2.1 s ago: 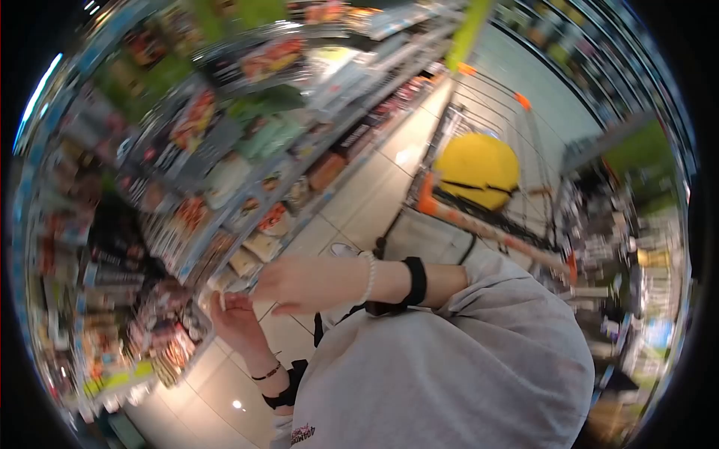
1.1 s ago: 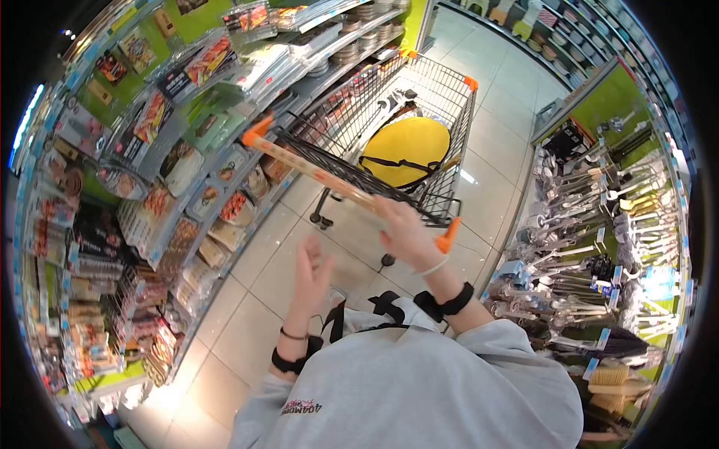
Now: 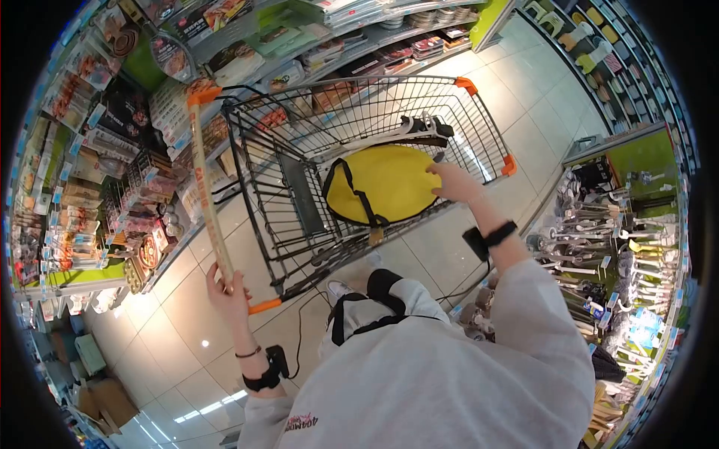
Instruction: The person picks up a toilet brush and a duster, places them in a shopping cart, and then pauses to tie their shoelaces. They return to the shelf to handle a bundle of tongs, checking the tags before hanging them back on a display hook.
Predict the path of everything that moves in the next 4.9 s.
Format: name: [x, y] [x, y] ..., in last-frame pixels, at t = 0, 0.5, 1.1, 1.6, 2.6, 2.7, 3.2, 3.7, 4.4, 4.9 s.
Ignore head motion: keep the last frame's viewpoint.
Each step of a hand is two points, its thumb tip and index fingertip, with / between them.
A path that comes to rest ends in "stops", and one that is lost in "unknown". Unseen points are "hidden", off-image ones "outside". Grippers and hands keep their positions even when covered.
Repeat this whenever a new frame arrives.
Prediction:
wire shopping cart with orange corners: [348, 174] [320, 203] [321, 213] [400, 332] stops
white toilet brush with black bristles: [388, 137] [353, 158] [363, 148] [451, 136] [470, 431] [467, 448] outside outside outside outside
white toilet brush with black bristles: hidden [346, 160] [345, 155] [404, 142] [507, 417] [506, 428] [481, 422] [430, 399] [421, 407] [407, 417]
white toilet brush with black bristles: hidden [352, 169] [351, 163] [400, 165] [491, 420] [495, 429] [472, 424] [419, 398] [403, 407] [395, 416]
left hand: [239, 273]/[220, 262] [206, 323]/[199, 326] [205, 327]/[204, 333] [200, 323]/[172, 314] [480, 443]/[491, 433] [493, 442]/[489, 439] [507, 420]/[482, 421] [439, 402]/[421, 400] [412, 416]/[397, 412] [405, 423]/[391, 419]
right hand: [436, 190]/[432, 168] [371, 160]/[367, 150] [374, 155]/[370, 151] [456, 167]/[456, 151] [446, 416]/[454, 407] [444, 432]/[454, 422] outside outside [346, 444]/[344, 445] outside

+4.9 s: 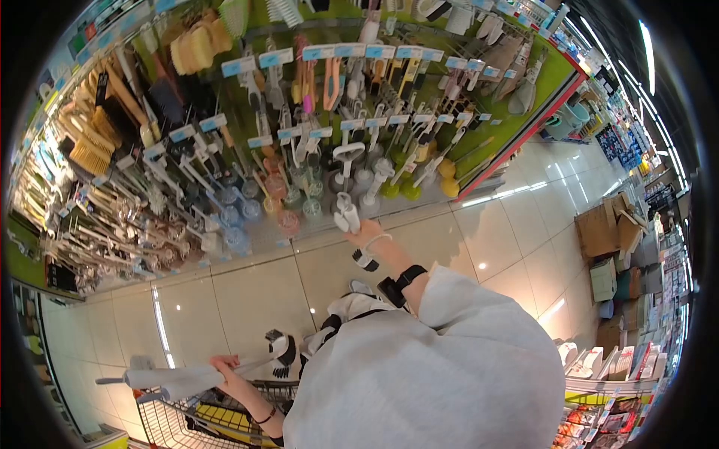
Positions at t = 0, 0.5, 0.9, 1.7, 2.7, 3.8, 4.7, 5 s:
white toilet brush with black bristles: [354, 230] [353, 203] [346, 215] [267, 267] [133, 273] [101, 250] [67, 271] [55, 271]
white toilet brush with black bristles: [208, 370] [231, 339] [211, 357] [167, 395] [111, 362] [67, 327] [53, 273] [46, 269]
white toilet brush with black bristles: [219, 378] [251, 354] [238, 362] [185, 395] [133, 367] [80, 335] [69, 289] [65, 288]
left hand: [213, 357]/[228, 366] [246, 329]/[257, 337] [236, 341]/[247, 348] [182, 376]/[194, 378] [124, 350]/[132, 355] [77, 323]/[82, 325] [69, 287]/[70, 282] [65, 279]/[66, 275]
right hand: [349, 236]/[356, 228] [348, 212]/[349, 203] [342, 221]/[343, 215] [261, 267]/[262, 257] [130, 280]/[129, 273] [96, 245]/[101, 248] [67, 286]/[66, 284] [56, 279]/[51, 275]

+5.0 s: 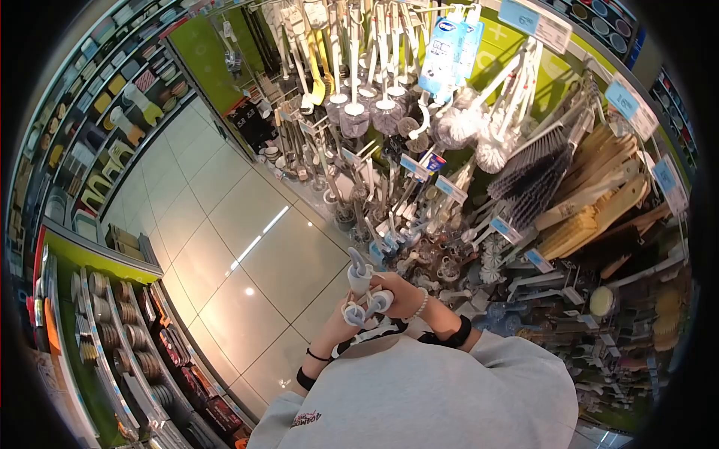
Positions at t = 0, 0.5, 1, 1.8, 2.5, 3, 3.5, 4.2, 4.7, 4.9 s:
white toilet brush with black bristles: [379, 303] [367, 233] [318, 200] [273, 118] [290, 126] [286, 133] [280, 157] [287, 163] stops
white toilet brush with black bristles: [359, 281] [334, 212] [274, 178] [239, 98] [258, 50] stops
white toilet brush with black bristles: [355, 315] [274, 248] [194, 223] [222, 127] [219, 92] [230, 74] [231, 55] [264, 47] [264, 59] [264, 59]
left hand: [374, 311]/[373, 297] [297, 243]/[312, 243] [212, 217]/[214, 222] [235, 140]/[241, 142] [238, 90]/[240, 89] [250, 68]/[256, 70] [254, 48]/[257, 62] [285, 40]/[295, 52] [290, 65]/[298, 59] [293, 63]/[295, 63]
right hand: [367, 312]/[360, 296] [334, 234]/[330, 222] [273, 179]/[277, 172] [234, 99]/[239, 97] [272, 88]/[278, 82] [277, 88]/[285, 91] [271, 115]/[280, 115] [276, 122]/[283, 126] stops

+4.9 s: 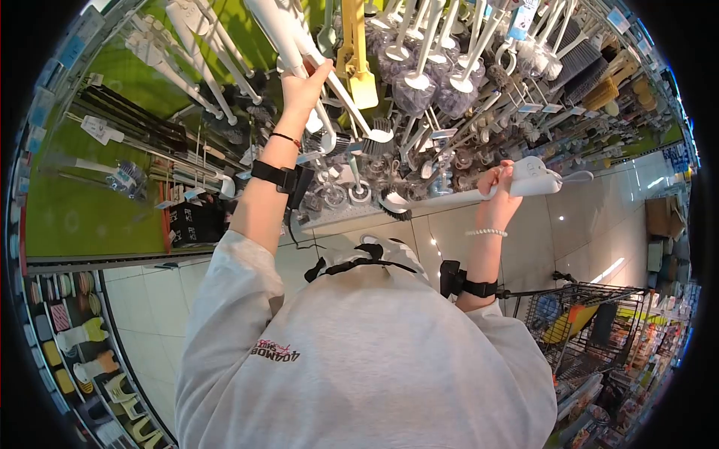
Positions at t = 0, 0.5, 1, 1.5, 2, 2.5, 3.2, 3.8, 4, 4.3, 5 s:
wire shopping cart with orange corners: [584, 326] [584, 326] [584, 326] [584, 326] [584, 326] [584, 326] [584, 326] [584, 326] [584, 326] [623, 333] [599, 329]
white toilet brush with black bristles: [483, 194] [471, 183] [328, 86] [336, 72] [318, 55] [313, 53] [314, 76] hidden hidden hidden hidden
white toilet brush with black bristles: [303, 79] [284, 43] [251, 48] [258, 46] [257, 32] [262, 44] hidden hidden hidden hidden hidden
left hand: [331, 63]/[327, 65] [308, 43]/[308, 50] [279, 50]/[261, 34] [293, 42]/[286, 39] [288, 37]/[278, 33] [271, 251]/[258, 238] [341, 296]/[337, 283] [531, 308]/[533, 297] [541, 310]/[542, 302] [570, 267]/[567, 261] [610, 271]/[608, 270]
right hand: [510, 165]/[503, 162] [476, 148]/[476, 140] [279, 39]/[273, 41] [291, 5]/[294, 22] [274, 19]/[287, 24] [264, 20]/[286, 21] [421, 254]/[426, 236] [574, 350]/[581, 348] [573, 344]/[578, 345] [576, 325]/[576, 326] [567, 344]/[562, 348]

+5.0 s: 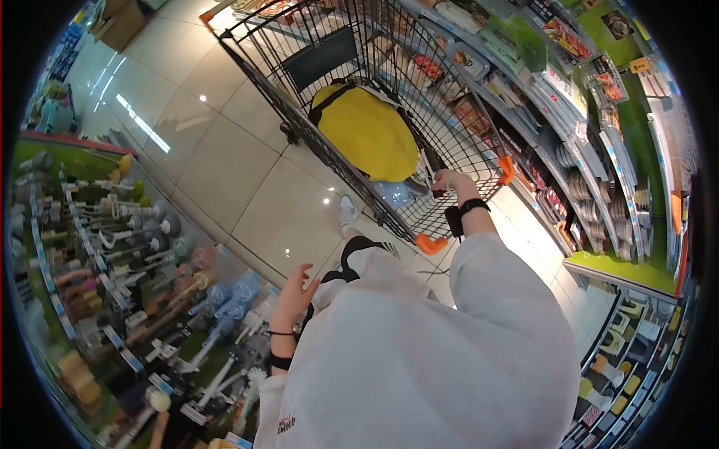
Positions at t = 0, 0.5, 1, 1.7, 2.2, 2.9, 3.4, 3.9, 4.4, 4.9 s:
wire shopping cart with orange corners: [371, 123] [351, 100] [351, 100] [353, 85] [366, 66] [504, 263] stops
round yellow bag with black straps: [365, 132] [364, 113] [391, 73] [396, 69] stops
blue toilet brush with holder: [393, 192] [393, 192] [393, 192] [390, 156] [437, 124] [403, 341] [391, 261] [420, 349] [493, 345] [546, 333]
steel-handled brush with cream grip: hidden hidden [386, 120] [388, 146] [407, 76] [433, 392] [450, 245] [446, 398] outside outside
left hand: [319, 281]/[310, 265] [283, 104]/[280, 89] [300, 63]/[301, 63] [305, 55]/[302, 65] [302, 57]/[301, 49] [369, 199]/[401, 184] [367, 288]/[413, 273] [432, 380]/[426, 377] [520, 350]/[508, 353] [565, 334]/[557, 336]
right hand: [433, 189]/[436, 180] [378, 168]/[375, 162] [430, 101]/[431, 97] [394, 152]/[394, 151] [431, 113]/[432, 108] [414, 359]/[441, 364] [402, 258]/[422, 272] [408, 382]/[425, 397] outside outside

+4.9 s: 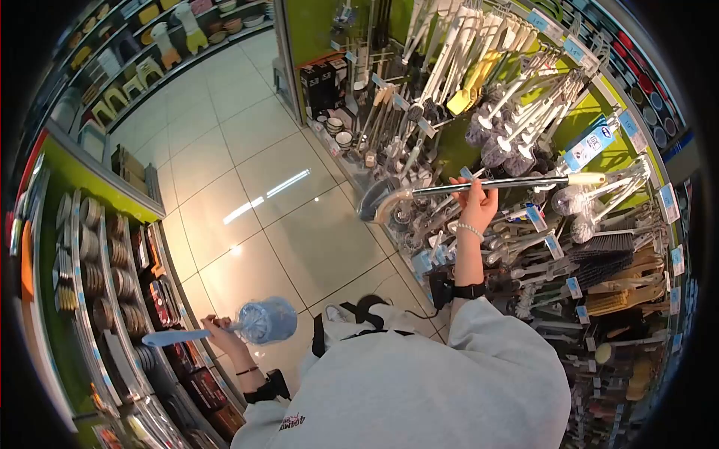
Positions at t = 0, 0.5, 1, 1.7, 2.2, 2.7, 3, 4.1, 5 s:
blue toilet brush with holder: [230, 329] [232, 186] [270, 85] [278, 68] [294, 82] [328, 119] [336, 142] [359, 195] [359, 198]
steel-handled brush with cream grip: [485, 184] [478, 125] [472, 117] [401, 140] [374, 152] [418, 274] [437, 330] [407, 336] [406, 387]
left hand: [200, 320]/[213, 319] [207, 182]/[218, 187] [242, 83]/[250, 83] [281, 63]/[276, 71] [308, 78]/[299, 85] [325, 79]/[314, 89] [351, 112]/[338, 120] [384, 196]/[388, 200] [382, 200]/[381, 204]
right hand: [476, 179]/[477, 178] [448, 121]/[453, 122] [441, 112]/[439, 116] [377, 137]/[373, 150] [352, 157]/[349, 169] [421, 262]/[420, 255] [430, 363]/[434, 350] [405, 333]/[414, 330] [402, 378]/[409, 371]

